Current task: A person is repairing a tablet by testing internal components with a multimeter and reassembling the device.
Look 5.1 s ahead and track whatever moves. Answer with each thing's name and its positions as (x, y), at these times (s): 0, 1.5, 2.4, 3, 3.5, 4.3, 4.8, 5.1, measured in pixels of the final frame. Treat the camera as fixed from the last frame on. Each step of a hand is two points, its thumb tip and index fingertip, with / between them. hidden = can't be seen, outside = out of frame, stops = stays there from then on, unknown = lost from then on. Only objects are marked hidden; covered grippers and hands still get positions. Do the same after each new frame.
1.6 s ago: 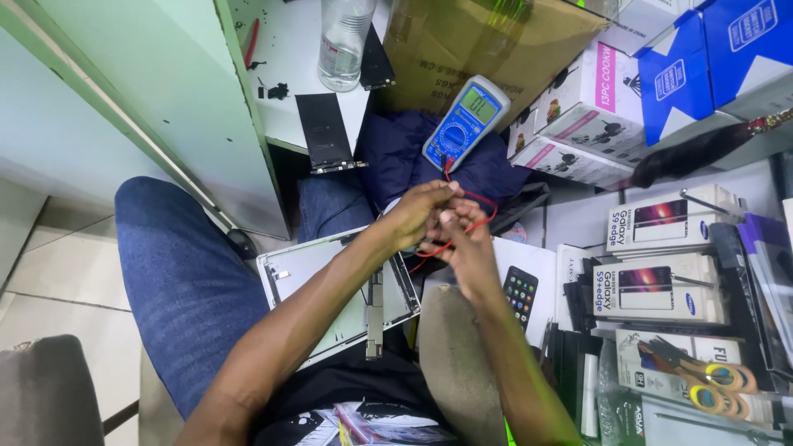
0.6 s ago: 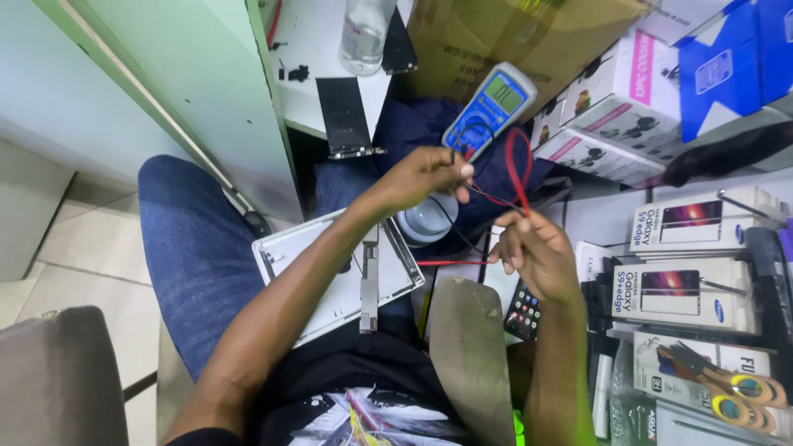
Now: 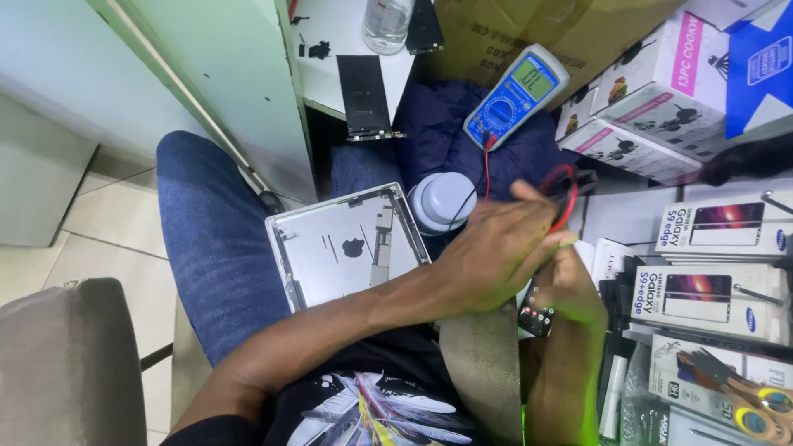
red multimeter probe: (561, 219) (530, 155) (529, 158) (538, 156) (331, 185) (309, 151) (319, 145) (319, 145)
black multimeter probe: (556, 206) (533, 152) (534, 152) (555, 149) (486, 176) (444, 137) (427, 154) (428, 152)
left hand: (565, 240)/(551, 238) (500, 119)/(484, 134) (499, 130)/(503, 123) (509, 167)/(504, 169) (330, 173)/(325, 174) (328, 141)/(328, 142) (337, 137)/(336, 137) (335, 135)/(336, 136)
right hand: (553, 266)/(519, 223) (508, 132)/(533, 122) (513, 133)/(532, 121) (555, 125)/(534, 113) (474, 158)/(450, 192) (422, 124)/(425, 116) (409, 135)/(407, 139) (407, 133)/(404, 137)

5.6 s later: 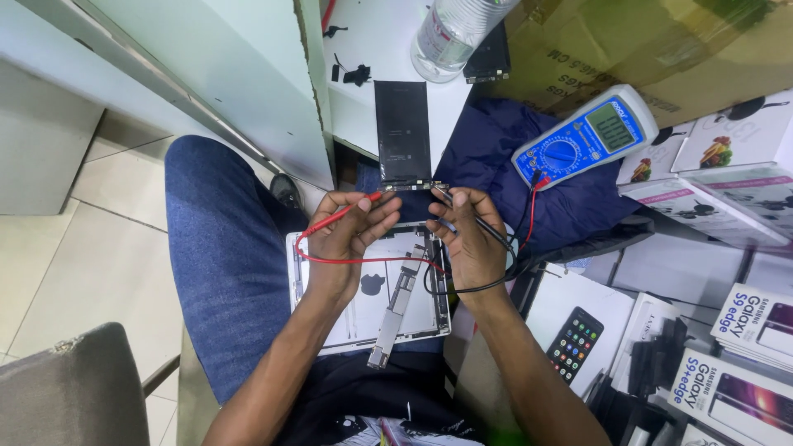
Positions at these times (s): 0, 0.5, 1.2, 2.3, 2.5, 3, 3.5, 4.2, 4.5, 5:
red multimeter probe: (347, 211) (346, 210) (354, 214) (356, 216) (356, 217) (340, 211) (344, 216) (377, 217) stops
black multimeter probe: (477, 219) (471, 215) (471, 220) (474, 220) (474, 221) (479, 221) (477, 215) (474, 209) (470, 210) (465, 209)
left hand: (366, 201)/(364, 196) (367, 202)/(364, 193) (374, 205)/(369, 202) (376, 207)/(370, 203) (377, 207)/(370, 203) (362, 198)/(357, 195) (360, 205)/(354, 202) (402, 202)/(395, 201) stops
right hand: (457, 196)/(450, 191) (441, 202)/(447, 193) (441, 205)/(445, 197) (443, 205)/(445, 199) (443, 205)/(445, 199) (452, 207)/(451, 203) (450, 202)/(447, 197) (446, 196)/(439, 192) (440, 197)/(435, 192) (436, 198)/(431, 190)

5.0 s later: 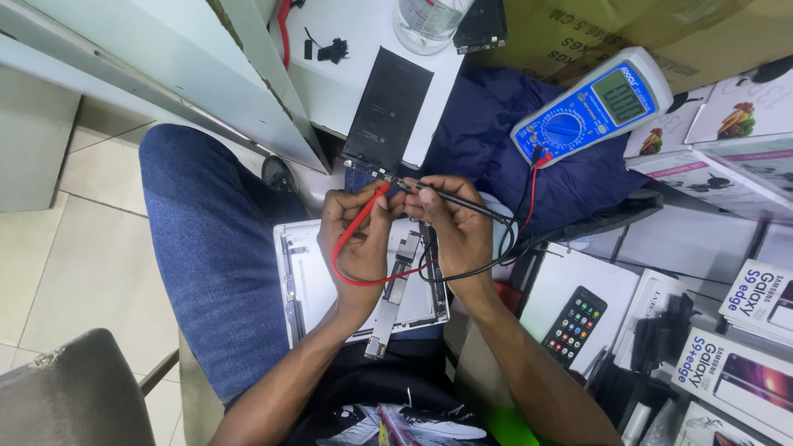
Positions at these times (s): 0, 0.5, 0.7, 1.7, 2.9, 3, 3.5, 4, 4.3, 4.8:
red multimeter probe: (363, 214) (357, 216) (359, 217) (359, 212) (350, 195) (348, 185) (367, 167) (385, 183) (355, 195) (361, 187)
black multimeter probe: (458, 201) (452, 201) (452, 203) (460, 204) (450, 208) (452, 206) (449, 203) (452, 197) (469, 191) (476, 187)
flat black tablet battery: (388, 111) (388, 114) (389, 115) (397, 116) (398, 111) (398, 107) (394, 98) (394, 96) (396, 83) (396, 83)
left hand: (382, 198)/(374, 196) (378, 200)/(371, 198) (380, 201)/(372, 200) (381, 199)/(374, 197) (375, 181)/(366, 174) (377, 172)/(368, 162) (395, 162)/(393, 156) (403, 169)/(397, 154) (373, 184)/(364, 170) (383, 167)/(368, 159)
right hand: (426, 191)/(421, 180) (417, 192)/(415, 182) (421, 193)/(418, 182) (427, 197)/(422, 186) (418, 201)/(418, 186) (421, 198)/(419, 185) (429, 197)/(427, 186) (427, 190)/(425, 175) (440, 180)/(439, 163) (455, 173)/(444, 142)

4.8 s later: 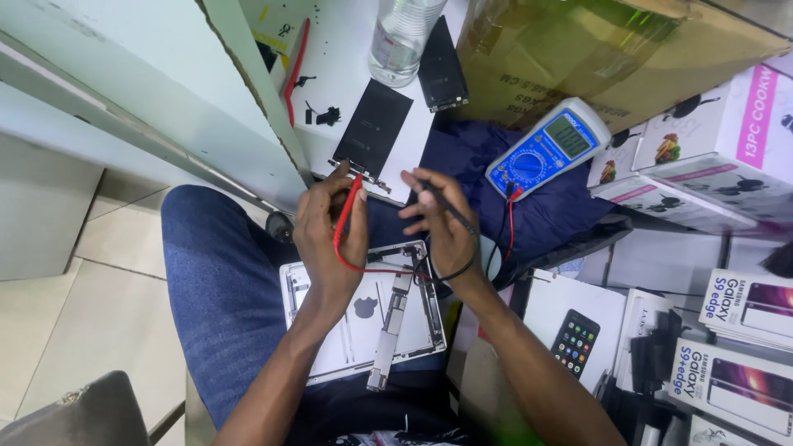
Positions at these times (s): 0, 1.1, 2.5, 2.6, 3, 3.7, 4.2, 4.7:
red multimeter probe: (348, 207) (421, 128) (420, 130) (412, 140) (351, 227) (353, 216) (353, 208) (356, 205)
black multimeter probe: (446, 206) (509, 129) (505, 131) (500, 128) (461, 171) (421, 196) stops
left hand: (365, 190)/(353, 185) (432, 125)/(434, 115) (427, 125)/(428, 115) (421, 129)/(421, 121) (367, 215)/(365, 203) (366, 204)/(363, 197) (367, 195)/(363, 186) (364, 191)/(364, 184)
right hand: (427, 193)/(417, 172) (487, 108)/(483, 99) (479, 110)/(479, 99) (478, 111)/(476, 101) (425, 163)/(428, 148) (388, 183)/(386, 180) stops

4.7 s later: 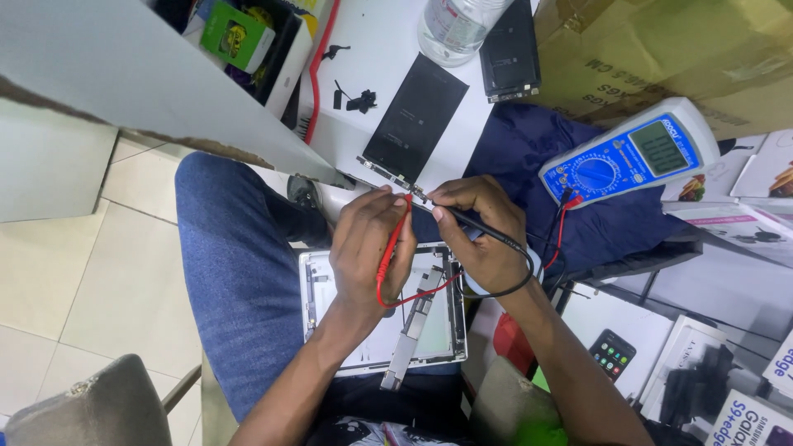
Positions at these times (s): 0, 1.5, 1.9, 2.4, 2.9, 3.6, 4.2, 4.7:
red multimeter probe: (396, 230) (359, 256) (351, 258) (353, 248) (357, 241) (378, 299) (367, 256) (369, 261)
black multimeter probe: (475, 224) (466, 241) (447, 254) (467, 255) (478, 233) (512, 256) (448, 238) (457, 241)
flat black tablet battery: (415, 118) (415, 118) (411, 139) (429, 158) (433, 167) (455, 198) (421, 164) (436, 156)
left hand: (407, 213)/(408, 207) (369, 237)/(365, 236) (377, 213)/(393, 213) (400, 215)/(412, 218) (409, 210)/(411, 220) (418, 245)/(420, 248) (404, 213)/(422, 225) (387, 215)/(399, 240)
right hand: (436, 205)/(438, 201) (429, 214)/(424, 191) (414, 217)/(419, 212) (449, 199)/(429, 179) (447, 193)/(455, 155) (484, 193)/(475, 176) (408, 192)/(408, 169) (421, 220)/(418, 191)

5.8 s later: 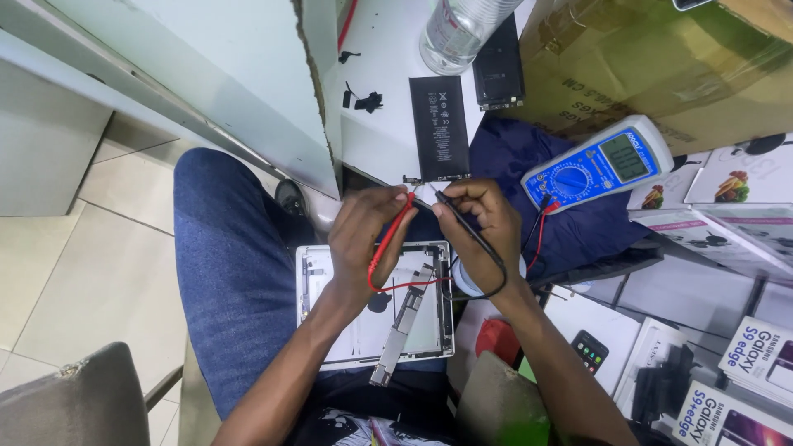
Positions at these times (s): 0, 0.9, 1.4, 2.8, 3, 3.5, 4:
red multimeter probe: (395, 225) (397, 234) (390, 234) (392, 233) (392, 232) (384, 238) (385, 237)
black multimeter probe: (461, 221) (452, 226) (452, 234) stops
right hand: (437, 207)/(451, 192) (426, 205)/(437, 200) (423, 210)/(431, 209) stops

